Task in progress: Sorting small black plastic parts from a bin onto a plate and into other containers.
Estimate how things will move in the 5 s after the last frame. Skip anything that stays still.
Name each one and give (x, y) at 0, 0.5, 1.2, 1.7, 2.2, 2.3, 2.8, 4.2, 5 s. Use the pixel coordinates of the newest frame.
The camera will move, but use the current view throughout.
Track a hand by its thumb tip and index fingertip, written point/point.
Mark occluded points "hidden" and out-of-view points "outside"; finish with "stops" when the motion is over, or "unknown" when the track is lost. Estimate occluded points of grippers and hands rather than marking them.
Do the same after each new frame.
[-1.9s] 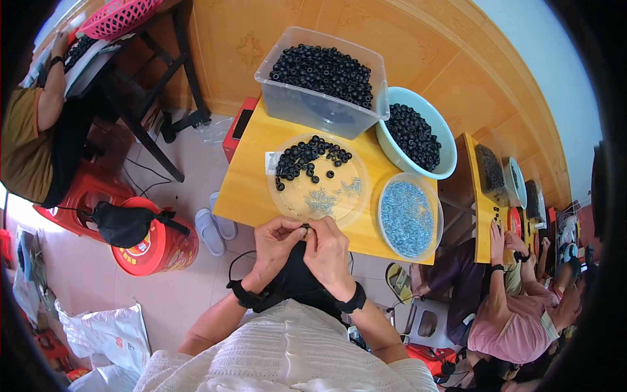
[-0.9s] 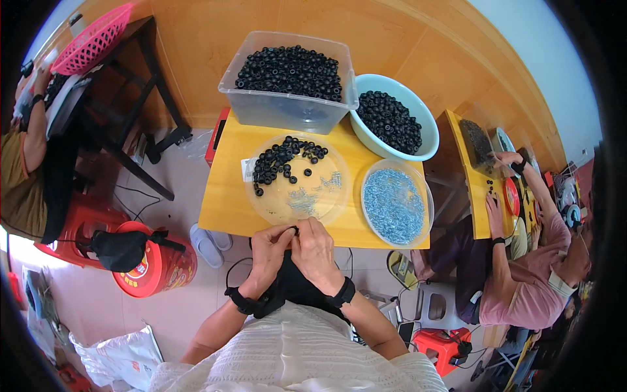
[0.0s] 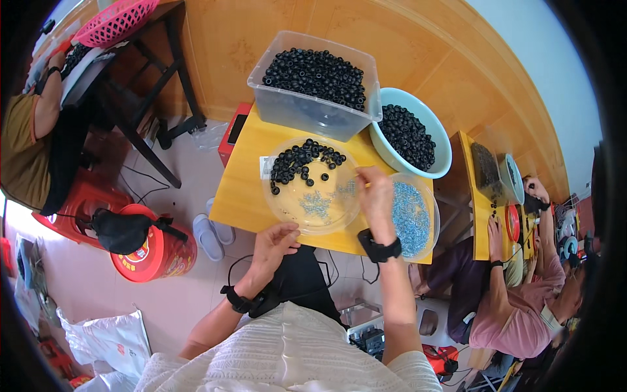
small black plastic wheel: (324, 177) (327, 181) (296, 232) (291, 233) (291, 233) (290, 233) (292, 233) hidden hidden
left hand: (294, 233)/(296, 227) (294, 235)/(296, 229) (292, 237)/(294, 230) (289, 236)/(289, 229) (289, 236)/(289, 229) (289, 235)/(289, 230) (290, 237)/(290, 231) (321, 202)/(324, 201) (322, 206)/(325, 209)
right hand: (362, 179)/(361, 171) (330, 185)/(328, 180) (331, 211)/(328, 207) (335, 198)/(335, 194) (340, 185)/(340, 184) (346, 190)/(344, 187) (339, 204)/(337, 199) (328, 204)/(334, 197) (328, 213)/(330, 202)

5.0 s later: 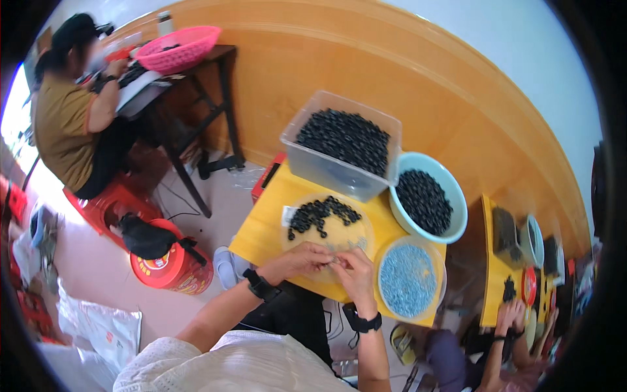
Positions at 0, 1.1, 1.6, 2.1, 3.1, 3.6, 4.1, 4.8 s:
small black plastic wheel: hidden hidden hidden (313, 258) hidden hidden (289, 265) (296, 268)
small metal pin: (333, 258) (326, 260) (327, 263) (332, 259) (331, 259) (315, 266) (305, 266) (300, 269)
left hand: (330, 257)/(332, 260) (321, 259)/(329, 258) (323, 263)/(329, 260) (329, 266)/(331, 261) (327, 260)/(325, 267) (312, 262)/(313, 267) (289, 254)/(304, 259) (293, 263)/(301, 260)
right hand: (334, 264)/(337, 255) (328, 265)/(329, 256) (331, 266)/(333, 262) (334, 260)/(334, 263) (337, 261)/(336, 261) (315, 270)/(318, 260) (308, 270)/(310, 265) (305, 272)/(305, 269)

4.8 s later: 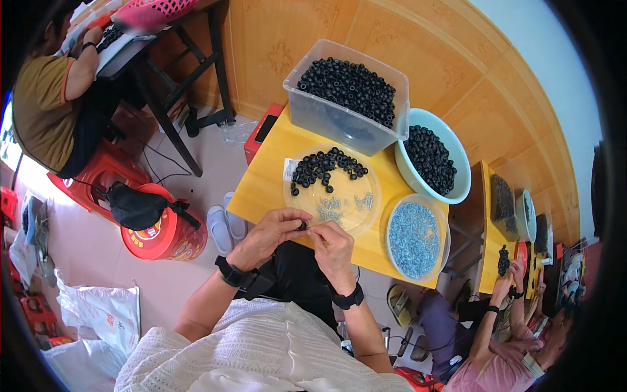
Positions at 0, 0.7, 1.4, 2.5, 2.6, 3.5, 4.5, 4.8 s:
small black plastic wheel: (303, 226) (310, 243) (299, 234) (305, 230) (306, 230) (311, 228) (305, 229) (313, 230)
small metal pin: (308, 228) (312, 243) hidden hidden hidden hidden hidden hidden
small black plastic wheel: hidden hidden (349, 166) (312, 229) (311, 230) (315, 228) (309, 233) (315, 233)
left hand: (300, 222)/(308, 217) (306, 240)/(310, 237) (293, 231)/(298, 227) (299, 230)/(304, 221) (301, 231)/(305, 222) (310, 232)/(309, 224) (304, 230)/(305, 227) (308, 232)/(315, 233)
right hand: (314, 232)/(314, 227) (313, 247)/(316, 241) (352, 172)/(355, 170) (318, 231)/(317, 225) (317, 232)/(316, 226) (319, 234)/(321, 229) (312, 236)/(315, 230) (316, 237)/(321, 230)

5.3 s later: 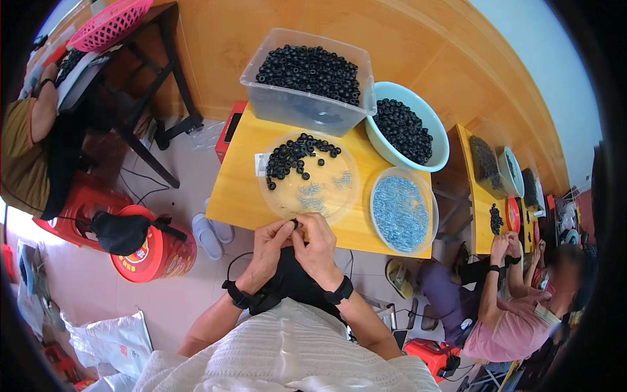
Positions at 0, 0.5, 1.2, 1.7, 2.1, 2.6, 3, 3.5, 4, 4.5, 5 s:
small black plastic wheel: (294, 222) (297, 227) (299, 228) (416, 106) hidden hidden hidden hidden hidden hidden hidden
small black plastic wheel: (296, 224) (300, 229) (301, 231) (418, 107) hidden hidden hidden hidden hidden hidden hidden
small black plastic wheel: (320, 162) (320, 162) (320, 162) (320, 162) (319, 161) (304, 210) (281, 223) (280, 226) (289, 217) (299, 207) (295, 208)
small metal pin: hidden hidden hidden hidden hidden hidden hidden (324, 189) (317, 191) (309, 206) (309, 206)
left hand: (290, 224)/(300, 226) (290, 225)/(302, 232) (293, 226)/(304, 235) (281, 228)/(292, 230) (282, 229)/(291, 233) (289, 230)/(292, 222) (281, 226)/(283, 218) (280, 226)/(284, 219) (303, 201)/(309, 195) (300, 210)/(302, 201) (296, 210)/(299, 204)
right hand: (297, 229)/(301, 217) (299, 233)/(302, 217) (302, 232)/(304, 216) (407, 140)/(417, 130) (324, 165)/(327, 155) (310, 213)/(310, 205) (315, 216)/(312, 208) (333, 189)/(329, 182) (322, 194)/(320, 185) (312, 206)/(311, 201) (312, 206)/(311, 200)

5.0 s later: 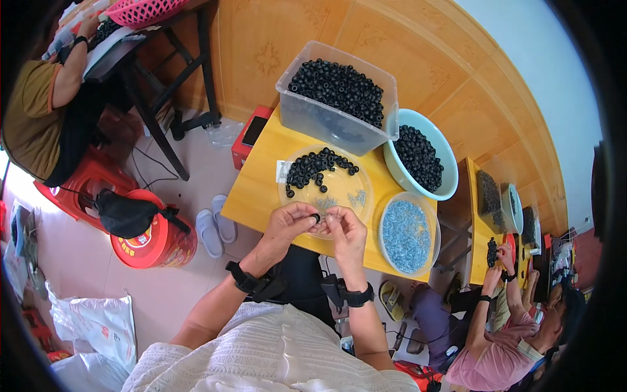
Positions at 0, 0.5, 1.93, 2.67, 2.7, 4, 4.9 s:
small black plastic wheel: (315, 218) (308, 229) (304, 230) (303, 243) (302, 242) (298, 226) (312, 237)
small metal pin: (325, 218) (313, 225) (309, 227) (305, 242) (304, 241) hidden hidden
small black plastic wheel: hidden hidden hidden hidden hidden (326, 214) (316, 237)
left hand: (314, 220)/(316, 214) (309, 222)/(313, 224) (300, 223)/(305, 220) (300, 238)/(305, 234) (298, 236)/(304, 233) (296, 228)/(301, 222) (309, 241)/(310, 235)
right hand: (329, 218)/(328, 212) (314, 229)/(316, 219) (316, 231)/(316, 226) (308, 238)/(314, 239) (307, 236)/(312, 238) (328, 217)/(325, 209) (322, 236)/(320, 233)

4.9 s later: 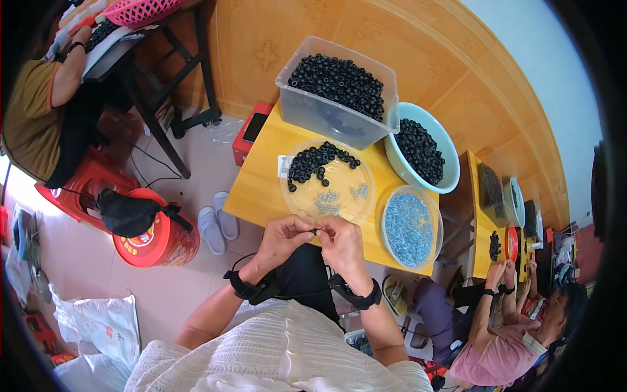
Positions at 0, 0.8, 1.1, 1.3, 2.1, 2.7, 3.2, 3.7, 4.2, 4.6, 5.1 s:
small black plastic wheel: (317, 231) (321, 234) (321, 241) (322, 245) hidden hidden hidden hidden hidden hidden hidden
small black plastic wheel: (325, 182) (325, 182) (325, 182) (325, 182) (325, 182) (311, 193) (299, 229) hidden hidden hidden hidden
left hand: (310, 235)/(311, 229) (311, 229)/(312, 226) (312, 236)/(315, 241) (314, 237)/(317, 242) (304, 234)/(307, 230) (296, 224)/(300, 219) (293, 225)/(298, 221) (294, 228)/(297, 225) stops
right hand: (323, 230)/(321, 227) (314, 236)/(322, 230) (318, 242)/(325, 237) (319, 244)/(324, 237) (347, 185)/(349, 178) (317, 197)/(316, 193) (350, 211)/(348, 206) (342, 221)/(346, 220) (358, 206)/(356, 205) (358, 209)/(356, 203) (350, 203)/(349, 199)

